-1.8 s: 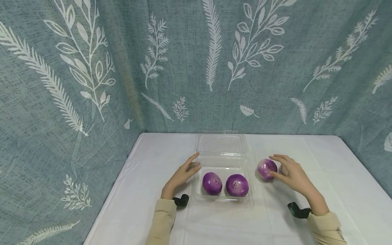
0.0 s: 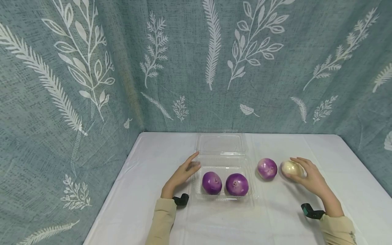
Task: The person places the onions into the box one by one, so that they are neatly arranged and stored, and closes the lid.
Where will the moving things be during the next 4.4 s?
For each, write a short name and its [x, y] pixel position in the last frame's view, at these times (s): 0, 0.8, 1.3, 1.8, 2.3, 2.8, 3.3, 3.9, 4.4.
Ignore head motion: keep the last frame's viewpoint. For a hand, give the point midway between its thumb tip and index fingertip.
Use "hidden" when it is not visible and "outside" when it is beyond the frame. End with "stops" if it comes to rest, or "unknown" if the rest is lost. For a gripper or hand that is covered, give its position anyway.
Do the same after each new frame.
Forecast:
pale cream and purple onion: [291, 169] [292, 169] [294, 168] [294, 165] [290, 162] [280, 159] [276, 157] [270, 156] [264, 155]
right hand: [279, 166] [281, 166] [284, 165] [284, 162] [280, 160] [270, 158] [267, 156] [261, 154] [256, 155]

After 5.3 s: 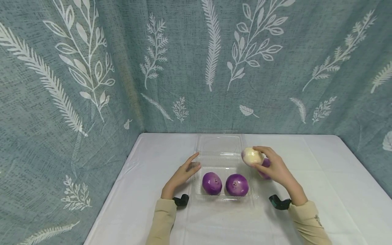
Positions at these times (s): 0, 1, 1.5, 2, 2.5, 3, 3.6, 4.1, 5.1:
pale cream and purple onion: [252, 157] [243, 159] [240, 160] [239, 162] [238, 163] [238, 163] [238, 164] stops
right hand: [244, 156] [235, 158] [232, 159] [231, 160] stops

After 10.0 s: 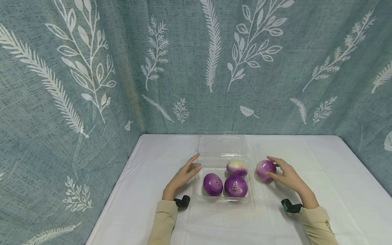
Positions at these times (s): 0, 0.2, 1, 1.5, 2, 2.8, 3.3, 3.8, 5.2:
light purple onion: [266, 170] [266, 170] [267, 169] [267, 168] [268, 167] [267, 164] [266, 162] [264, 160] [257, 154]
right hand: [257, 164] [257, 164] [257, 164] [257, 163] [258, 162] [257, 160] [256, 158] [255, 156] [248, 151]

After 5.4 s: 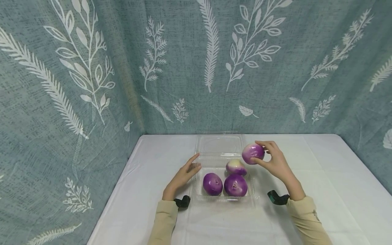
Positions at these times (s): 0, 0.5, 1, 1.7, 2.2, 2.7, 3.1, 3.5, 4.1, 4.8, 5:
light purple onion: [253, 154] [246, 154] [240, 153] [235, 154] [231, 156] [226, 157] [224, 158] [222, 159] [219, 161] [216, 164] [215, 164]
right hand: [245, 150] [238, 150] [231, 151] [226, 152] [222, 153] [218, 154] [216, 156] [214, 157] [211, 159] [209, 161] [208, 161]

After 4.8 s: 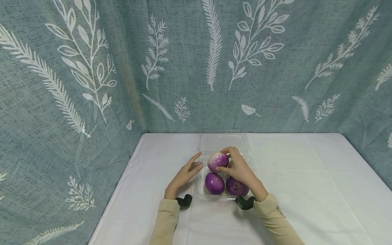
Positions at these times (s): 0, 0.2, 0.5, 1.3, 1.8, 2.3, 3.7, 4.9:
light purple onion: [218, 163] [217, 163] [217, 163] [216, 165] [214, 166] [213, 167] stops

